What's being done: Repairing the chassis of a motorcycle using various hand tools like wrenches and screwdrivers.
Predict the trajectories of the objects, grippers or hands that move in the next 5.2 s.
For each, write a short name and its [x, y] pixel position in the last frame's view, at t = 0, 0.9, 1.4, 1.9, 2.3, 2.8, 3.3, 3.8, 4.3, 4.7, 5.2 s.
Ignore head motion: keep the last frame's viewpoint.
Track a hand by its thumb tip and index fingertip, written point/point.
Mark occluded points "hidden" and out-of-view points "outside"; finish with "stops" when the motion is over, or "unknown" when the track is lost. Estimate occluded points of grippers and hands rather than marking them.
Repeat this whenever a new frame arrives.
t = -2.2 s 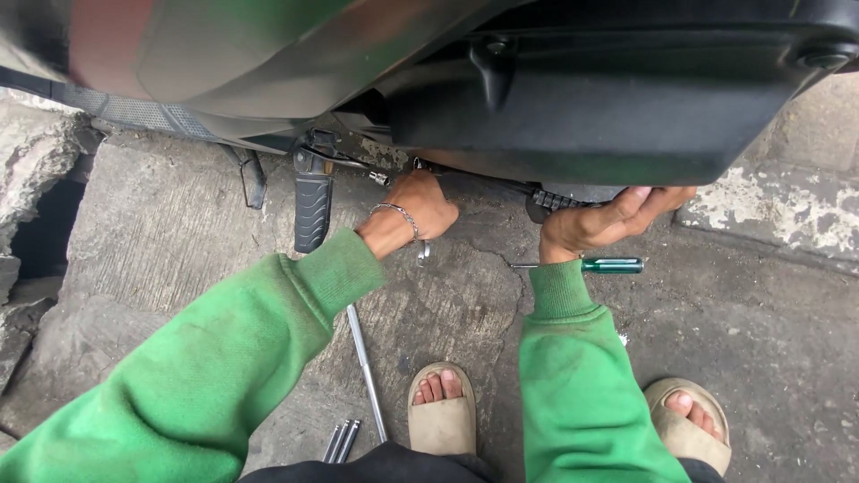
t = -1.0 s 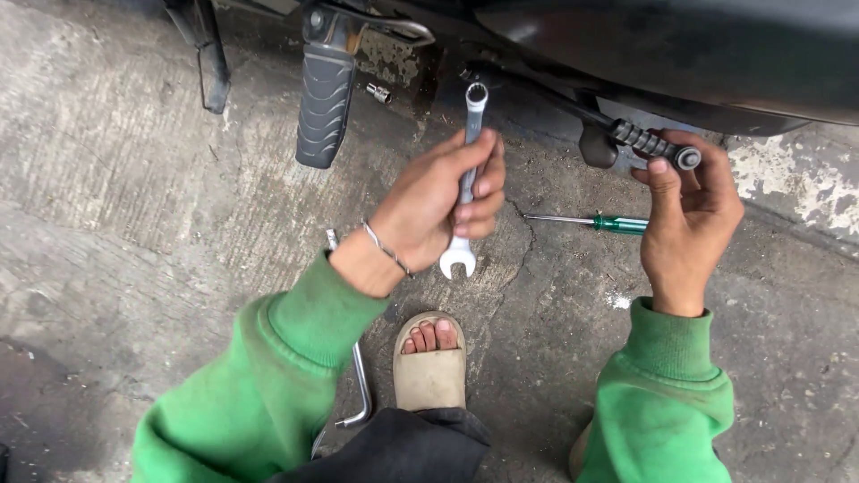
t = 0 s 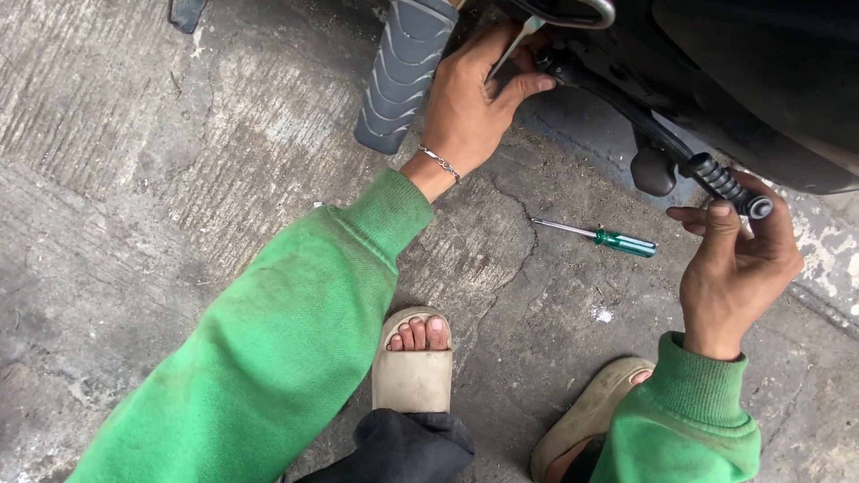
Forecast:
silver combination wrench: [507, 56] [474, 85] [491, 125] [509, 138] [499, 135] [506, 112] [499, 106] [496, 103] [505, 85] [488, 83] [486, 78]
black kick-start lever: [660, 136] [649, 137] [646, 132] [646, 132] [646, 132] [648, 132] [635, 121] [632, 127] [631, 108] stops
left hand: [551, 79]/[539, 34] [479, 80]/[497, 73] [506, 85]/[504, 65] [514, 82]/[495, 67] [514, 76]/[498, 53] [543, 116]/[504, 85] [500, 102]/[498, 84] [497, 102]/[497, 86] [507, 86]/[504, 70] [490, 88]/[487, 61] [478, 88]/[481, 45]
right hand: [712, 194]/[731, 177] [731, 207]/[765, 183] [832, 234]/[834, 236] [513, 228]/[535, 173] [670, 229]/[691, 212] [653, 162]/[693, 156] [634, 150]/[662, 139] [638, 161]/[661, 142] [633, 148]/[648, 126] stops

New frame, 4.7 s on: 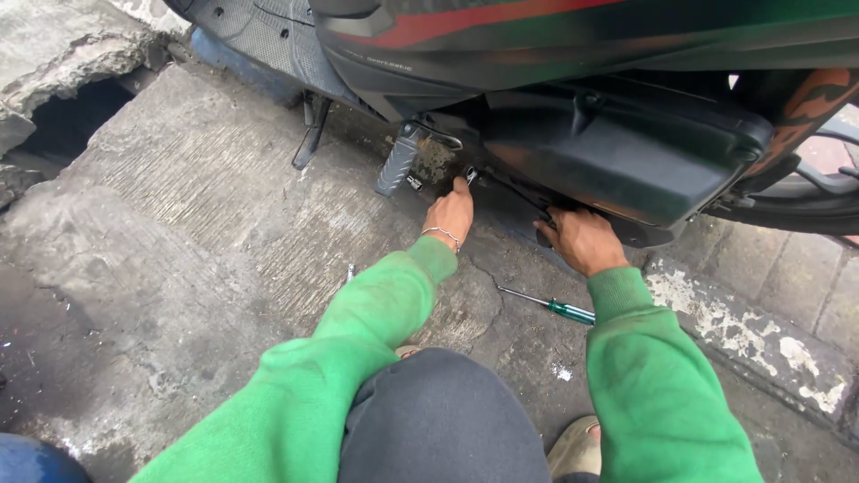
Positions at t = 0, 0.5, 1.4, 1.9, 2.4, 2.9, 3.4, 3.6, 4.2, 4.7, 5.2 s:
silver combination wrench: [458, 199] [458, 197] [454, 189] [455, 199] [455, 192] [446, 188] [448, 182] [448, 178] [446, 205] [452, 187] [453, 206]
left hand: [458, 199]/[457, 188] [453, 201]/[455, 181] [450, 191]/[453, 173] [455, 201]/[456, 190] [461, 192]/[453, 179] [462, 185]/[461, 185] [466, 180]/[465, 174] [467, 176]/[465, 174] [446, 197]/[460, 193] [467, 180]/[463, 164] [464, 172]/[471, 187]
right hand: [542, 228]/[553, 217] [544, 228]/[554, 220] [546, 219]/[560, 212] [548, 227]/[564, 226] [544, 221]/[556, 212] [543, 227]/[552, 224] [538, 220]/[560, 215] [536, 215]/[559, 205] [544, 210]/[548, 215] stops

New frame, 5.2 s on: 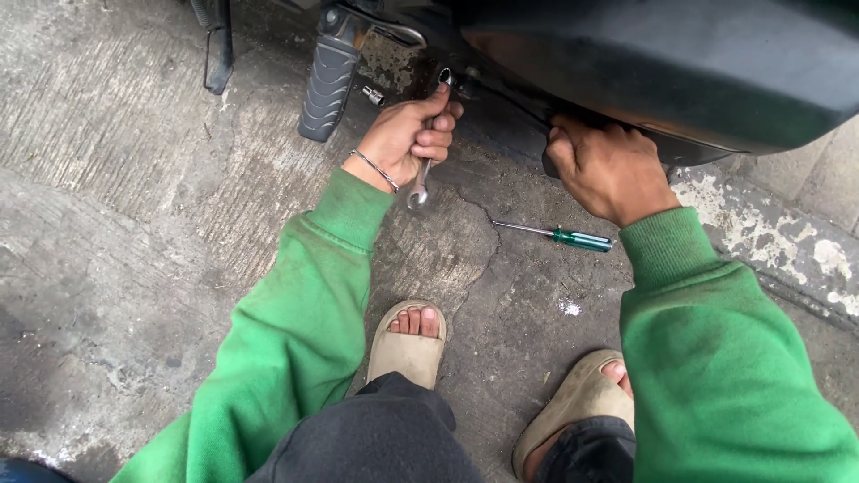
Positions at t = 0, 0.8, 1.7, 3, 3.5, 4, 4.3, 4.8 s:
silver combination wrench: [431, 140] [432, 133] [446, 130] [456, 144] [434, 126] [437, 125] [446, 130] [485, 112]
black kick-start lever: [541, 121] [534, 116] [574, 133] [610, 151] [613, 146] [612, 146] [622, 150] [628, 131]
left hand: [441, 87]/[453, 110] [449, 89]/[448, 126] [454, 123]/[438, 102] [467, 152]/[446, 129] [431, 144]/[422, 124] [438, 135]/[426, 116] [451, 133]/[439, 127] [490, 117]/[483, 110]
right hand: [560, 134]/[560, 137] [555, 130]/[566, 135] [565, 166]/[607, 167] [540, 171]/[565, 157] [539, 159]/[565, 152] [554, 158]/[578, 155] [564, 157]/[589, 156] [594, 147]/[624, 153]

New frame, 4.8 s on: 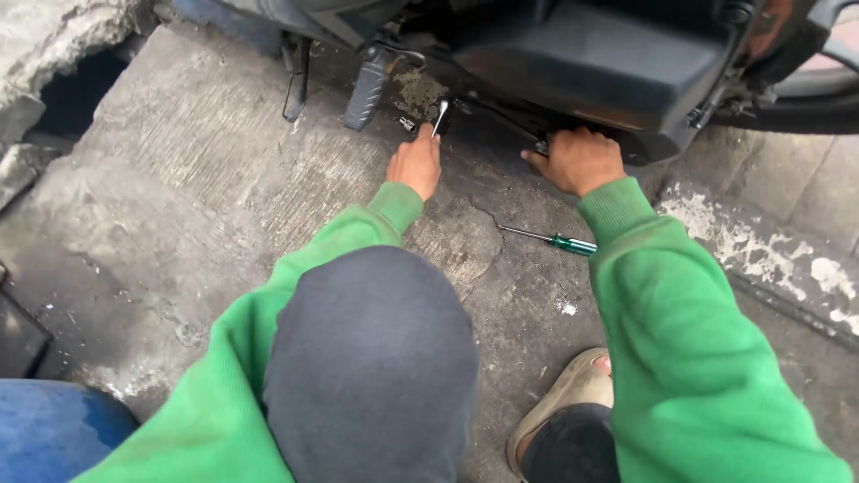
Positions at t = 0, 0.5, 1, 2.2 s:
silver combination wrench: [432, 136] [472, 169] [593, 231] [527, 148]
black kick-start lever: [523, 130] outside outside [477, 138]
left hand: [434, 138]/[433, 135] [475, 180]/[491, 160] [432, 119]/[439, 103] [415, 127]/[413, 119]
right hand: [530, 156]/[563, 160] [519, 180]/[520, 192] [580, 250]/[605, 231] [545, 168]/[558, 151]

